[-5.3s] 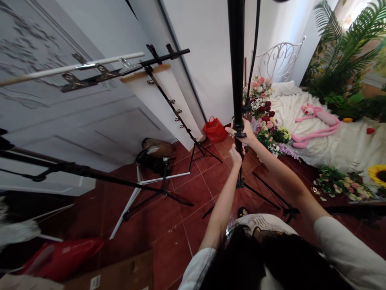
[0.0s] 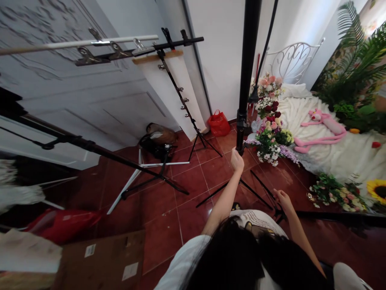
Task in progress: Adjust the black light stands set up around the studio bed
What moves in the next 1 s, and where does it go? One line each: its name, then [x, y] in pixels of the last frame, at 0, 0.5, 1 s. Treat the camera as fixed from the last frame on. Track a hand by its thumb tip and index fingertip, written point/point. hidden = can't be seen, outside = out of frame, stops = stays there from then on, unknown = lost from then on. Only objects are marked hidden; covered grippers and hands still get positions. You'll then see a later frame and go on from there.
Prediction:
black light stand with round reflector lamp: [241, 129] [230, 125] [230, 125]
black light stand with boxy studio light: [347, 217] [347, 217] outside
left hand: [234, 152]/[237, 150] [272, 177]/[274, 177] outside

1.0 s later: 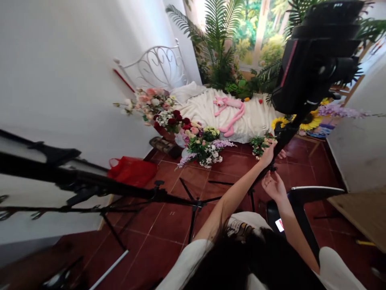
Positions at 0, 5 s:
black light stand with boxy studio light: [282, 142] [275, 153]
right hand: [270, 172]/[269, 172] [269, 169]/[273, 180]

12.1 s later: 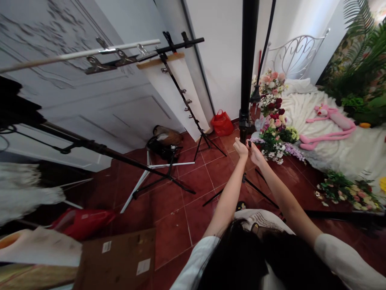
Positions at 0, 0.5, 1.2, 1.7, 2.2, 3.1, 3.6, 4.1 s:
black light stand with round reflector lamp: [244, 127] [243, 127] [244, 126] [243, 136] [244, 138] stops
right hand: [250, 143]/[248, 142] [252, 142]/[251, 149] [233, 110]/[238, 106] [233, 130]/[238, 129] [232, 136]/[238, 134] [250, 148]/[246, 142] [247, 139]/[250, 140] [246, 142]/[250, 143]

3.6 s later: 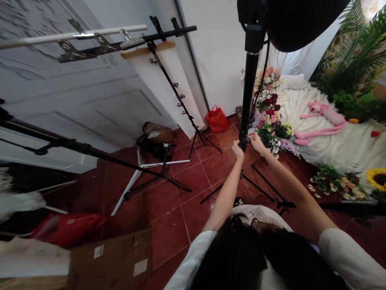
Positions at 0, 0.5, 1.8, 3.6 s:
black light stand with round reflector lamp: [243, 135] [243, 135] [243, 137] [252, 148]
black light stand with boxy studio light: [356, 208] [356, 208] [356, 208] outside
right hand: [245, 135]/[247, 136] [243, 139]/[248, 139] [261, 150]/[259, 149] [347, 215]/[349, 222]

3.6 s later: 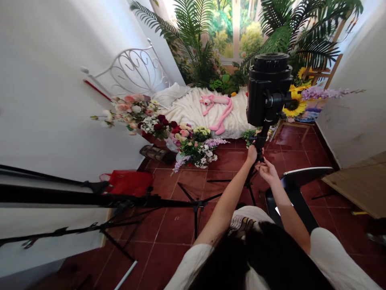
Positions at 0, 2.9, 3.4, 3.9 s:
black light stand with boxy studio light: [261, 142] [262, 134] [264, 131] [263, 136]
right hand: [261, 159]/[265, 162] [256, 115]/[264, 106] [260, 130]/[272, 120] [259, 164]/[266, 167]

